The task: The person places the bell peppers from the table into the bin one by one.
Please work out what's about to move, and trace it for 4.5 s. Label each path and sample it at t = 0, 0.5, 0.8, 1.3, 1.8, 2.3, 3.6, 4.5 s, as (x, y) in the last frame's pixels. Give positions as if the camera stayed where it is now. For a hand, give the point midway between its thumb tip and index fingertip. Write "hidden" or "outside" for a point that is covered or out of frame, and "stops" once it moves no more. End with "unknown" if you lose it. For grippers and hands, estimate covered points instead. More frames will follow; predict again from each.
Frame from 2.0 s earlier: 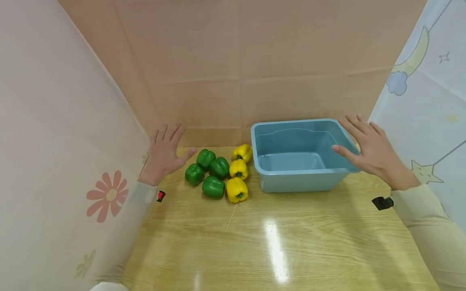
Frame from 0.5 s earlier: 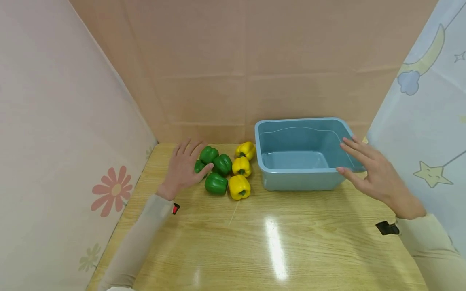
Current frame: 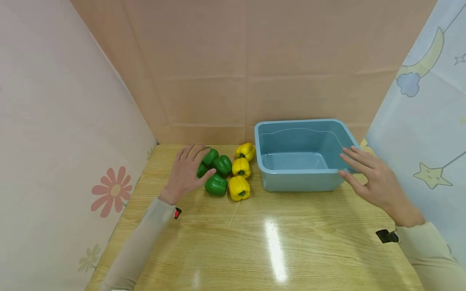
left hand: (214, 161) (221, 169) (225, 174) (229, 179) (228, 184) (230, 187) (229, 188) (230, 183)

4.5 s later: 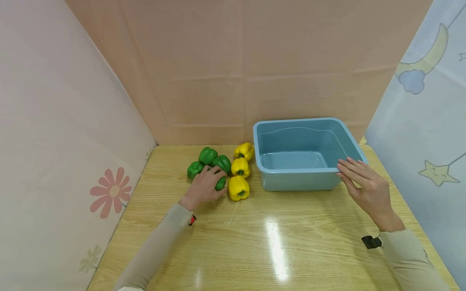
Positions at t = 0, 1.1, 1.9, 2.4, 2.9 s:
green bell pepper: (218, 181) (219, 168) (222, 159) (226, 152) (230, 146)
left hand: (229, 183) (231, 170) (235, 160) (239, 154) (243, 148)

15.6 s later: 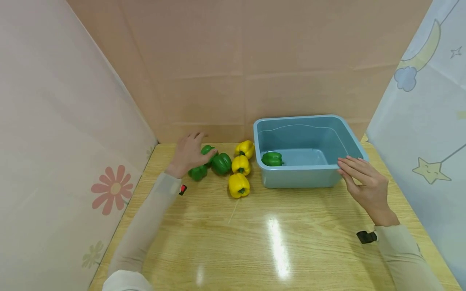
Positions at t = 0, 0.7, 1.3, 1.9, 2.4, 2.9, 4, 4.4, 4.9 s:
green bell pepper: (197, 171) (197, 171) (197, 171) (198, 169) (199, 167) (200, 167) (201, 164) (203, 160) (205, 155)
left hand: (214, 144) (205, 151) (200, 157) (202, 164) (205, 167) (205, 167) (208, 166) (212, 161) (215, 155)

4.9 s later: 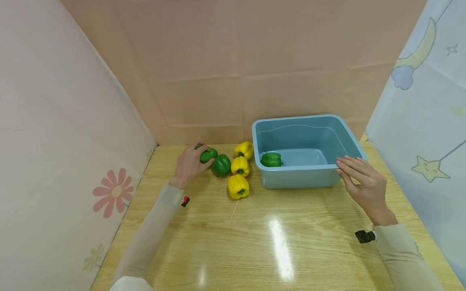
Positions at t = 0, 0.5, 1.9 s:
green bell pepper: (203, 156) (206, 149) (218, 133)
left hand: (214, 156) (216, 149) (230, 133)

